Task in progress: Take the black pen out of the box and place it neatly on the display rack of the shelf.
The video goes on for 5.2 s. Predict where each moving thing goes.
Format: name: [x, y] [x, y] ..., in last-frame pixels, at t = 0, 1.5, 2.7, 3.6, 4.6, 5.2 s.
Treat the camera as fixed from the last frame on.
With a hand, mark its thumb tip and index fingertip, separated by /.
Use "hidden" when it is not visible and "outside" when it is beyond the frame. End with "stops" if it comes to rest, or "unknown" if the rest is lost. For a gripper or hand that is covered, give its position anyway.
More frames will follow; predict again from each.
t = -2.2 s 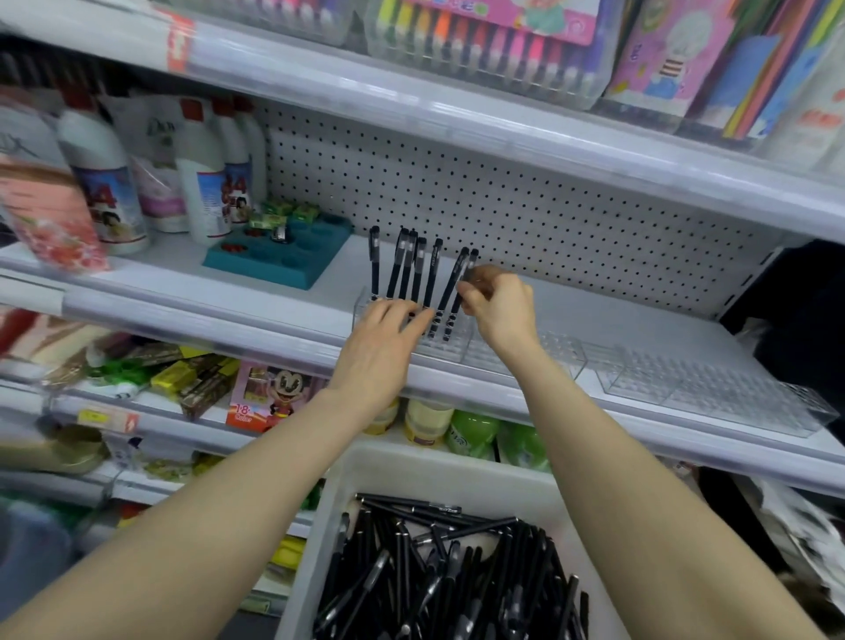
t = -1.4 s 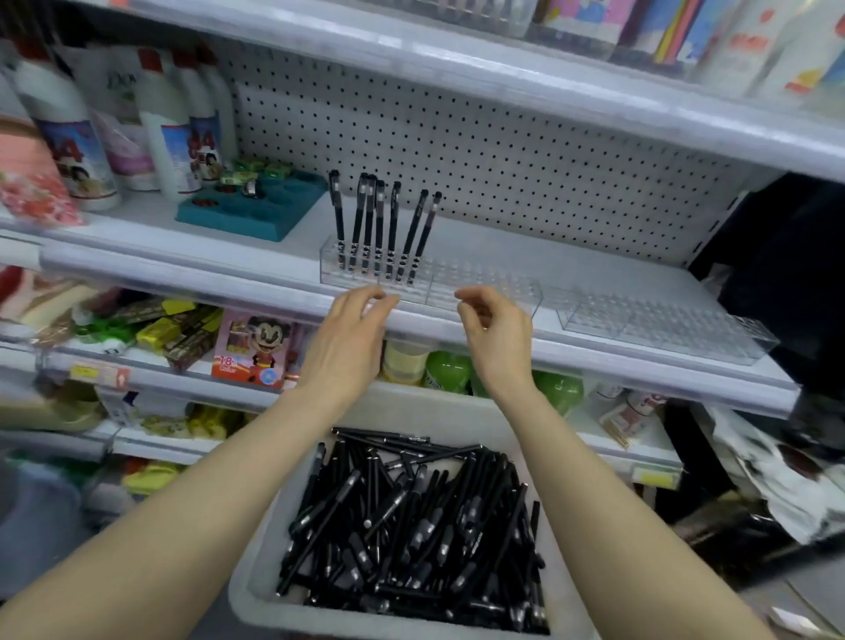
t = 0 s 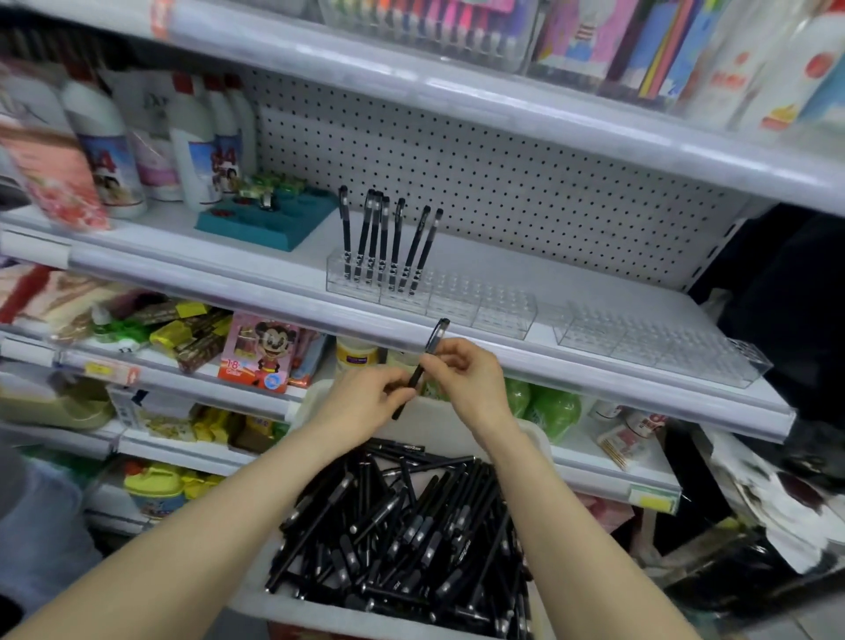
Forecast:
black pen: [421, 367] [438, 249] stops
black pen: hidden hidden [402, 439] [464, 296] [452, 254] [448, 251]
left hand: [414, 388]/[414, 386] [378, 306]/[403, 265] [396, 440]/[404, 421] [417, 325]/[422, 311] [396, 314]/[416, 272] [398, 420]/[408, 395]
right hand: [421, 359]/[427, 357] [450, 260]/[451, 250] [406, 451]/[411, 459] [463, 294]/[464, 293] [450, 256]/[450, 260] [452, 401]/[439, 391]

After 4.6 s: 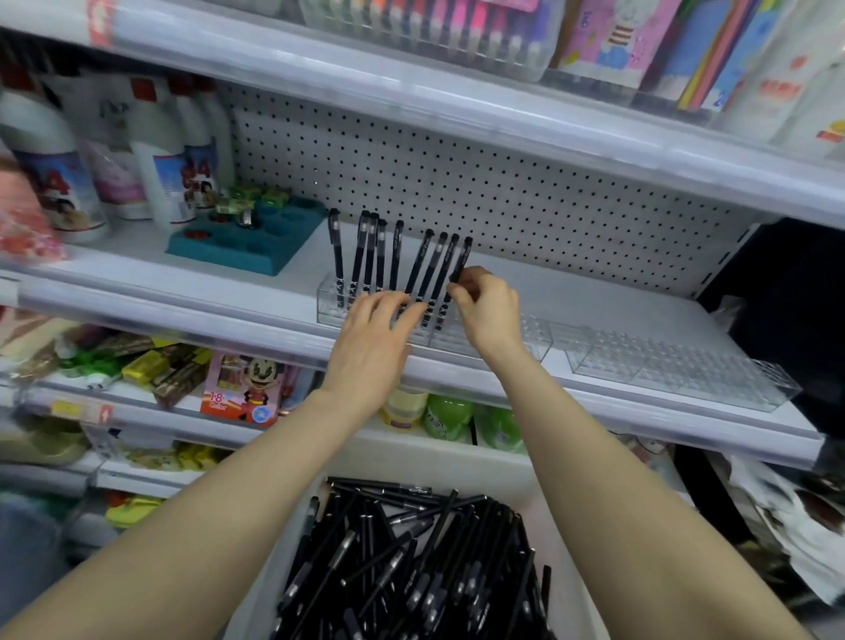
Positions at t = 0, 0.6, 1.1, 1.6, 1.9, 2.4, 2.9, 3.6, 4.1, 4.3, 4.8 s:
black pen: hidden hidden hidden [481, 435] [512, 340] [492, 258] [466, 278] [469, 286] stops
left hand: [397, 349]/[417, 302] [404, 473]/[413, 443] [392, 516]/[398, 497] [402, 471]/[419, 451] [429, 368]/[451, 321] [415, 350]/[440, 304] [414, 352]/[438, 304] [406, 475]/[426, 440] [392, 508]/[404, 494] [385, 503]/[406, 481] [422, 510]/[427, 501]
right hand: [455, 283]/[455, 285] [463, 448]/[448, 437] [447, 531]/[425, 525] [476, 454]/[476, 434] [512, 337]/[504, 340] [493, 257]/[493, 261] [462, 284]/[467, 295] [458, 449]/[450, 436] [450, 538]/[430, 523] [451, 511]/[450, 499] [431, 478]/[427, 484]

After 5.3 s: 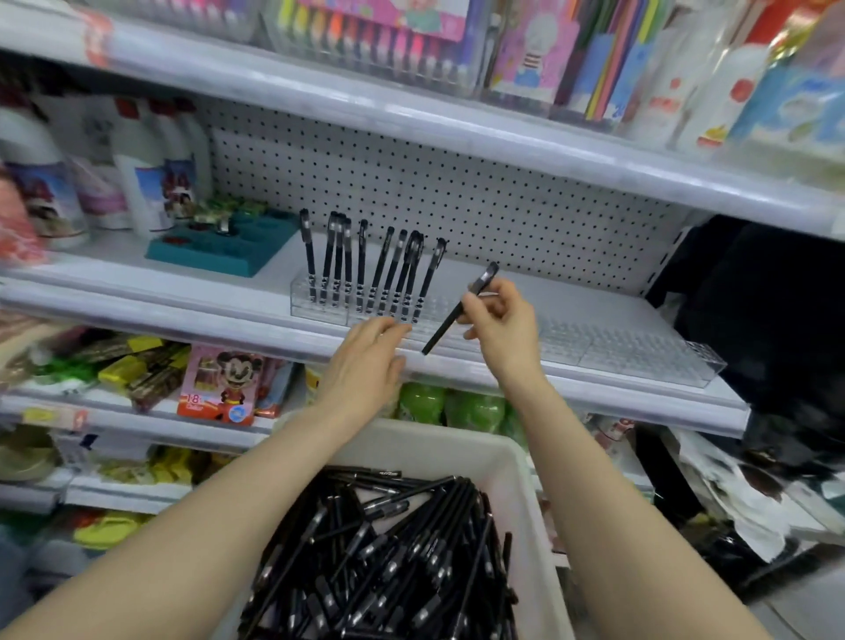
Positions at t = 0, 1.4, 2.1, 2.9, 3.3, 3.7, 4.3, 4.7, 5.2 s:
black pen: [459, 309] [441, 278] stops
black pen: hidden hidden hidden [401, 456] [415, 440] [467, 367] [467, 257] [451, 277] [450, 280]
left hand: [403, 356]/[408, 318] [386, 404]/[401, 368] [359, 498]/[368, 479] [373, 449]/[383, 442] [392, 440]/[394, 439] [413, 342]/[419, 303] [395, 340]/[416, 297] [393, 343]/[414, 301] [388, 372]/[404, 329]
right hand: [468, 298]/[472, 291] [447, 376]/[445, 370] [422, 508]/[448, 493] [415, 452]/[410, 446] [422, 444]/[421, 433] [464, 365]/[460, 359] [470, 256]/[469, 256] [453, 280]/[452, 284] [465, 316]/[463, 302]

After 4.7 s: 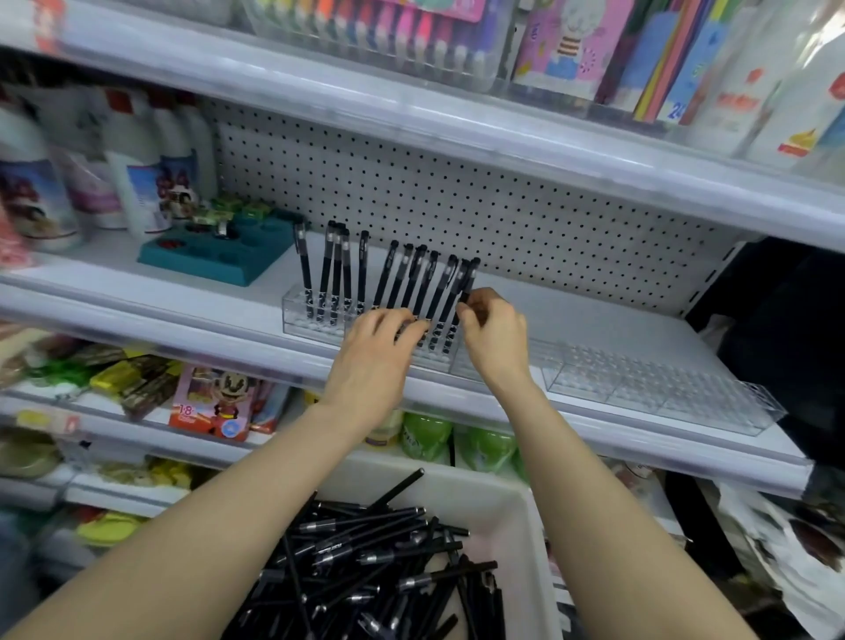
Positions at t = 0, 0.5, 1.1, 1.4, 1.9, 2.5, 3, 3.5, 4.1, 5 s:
black pen: hidden hidden hidden [401, 520] [485, 361] [487, 288] [476, 304] stops
left hand: [393, 370]/[418, 324] [383, 408]/[403, 359] [361, 529]/[379, 507] [362, 531]/[379, 512] [409, 384]/[438, 335] [408, 371]/[430, 322] [403, 375]/[427, 322] [381, 422]/[399, 387] [353, 530]/[351, 524] [423, 359]/[436, 315]
right hand: [465, 302]/[464, 305] [475, 346]/[473, 330] [401, 561]/[384, 545] [413, 533]/[408, 523] [490, 345]/[491, 347] [494, 275]/[493, 272] [479, 300]/[479, 303] [463, 392]/[458, 380] [386, 542]/[382, 523] [510, 336]/[511, 334]

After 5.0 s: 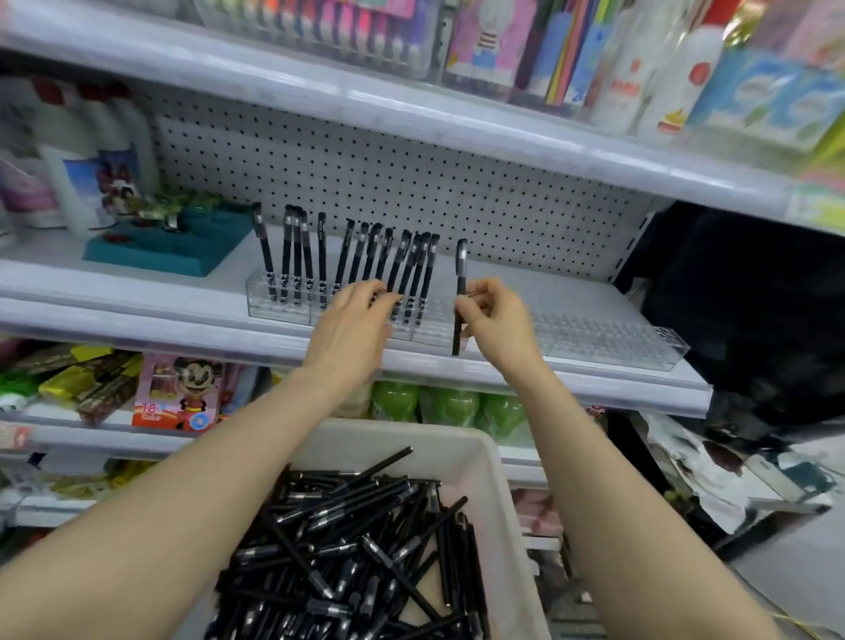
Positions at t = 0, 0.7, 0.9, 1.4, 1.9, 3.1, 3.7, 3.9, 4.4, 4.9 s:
black pen: [459, 297] [442, 279] stops
black pen: hidden hidden hidden hidden hidden [445, 359] [467, 257] [453, 279] stops
left hand: [386, 327]/[395, 286] [374, 336]/[387, 299] [373, 337]/[386, 299] [364, 349]/[378, 308] [335, 486]/[341, 473] [397, 347]/[409, 314] [389, 344]/[409, 295] [393, 344]/[408, 296] [395, 342]/[411, 293] [343, 410]/[354, 381]
right hand: [462, 298]/[462, 296] [442, 287]/[442, 291] [442, 286]/[443, 292] [446, 308]/[448, 290] [383, 484]/[367, 474] [441, 356]/[442, 345] [469, 253]/[466, 258] [452, 280]/[452, 287] [452, 285]/[453, 297] [410, 384]/[404, 375]

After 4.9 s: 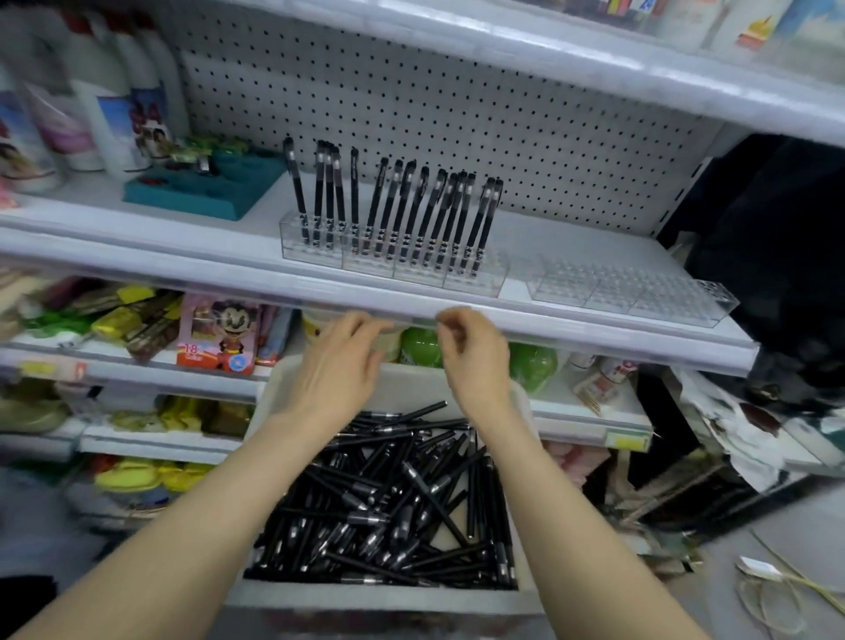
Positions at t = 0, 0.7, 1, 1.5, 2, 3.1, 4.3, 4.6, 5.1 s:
black pen: hidden hidden [449, 391] [544, 208] [513, 202] [503, 227] stops
black pen: hidden hidden hidden hidden hidden hidden [391, 272] [362, 166] [305, 179]
left hand: [375, 353]/[386, 325] [368, 427]/[375, 419] [385, 409]/[396, 398] [430, 282]/[443, 235] [428, 289]/[439, 240] [378, 382]/[391, 366] [304, 278]/[315, 233] [277, 259]/[295, 210] [274, 266]/[292, 218]
right hand: [442, 330]/[436, 321] [421, 434]/[414, 423] [442, 365]/[443, 353] [560, 188]/[561, 185] [526, 183]/[527, 175] [423, 376]/[413, 369] [391, 263]/[390, 258] [362, 166]/[364, 165] [303, 181]/[307, 185]

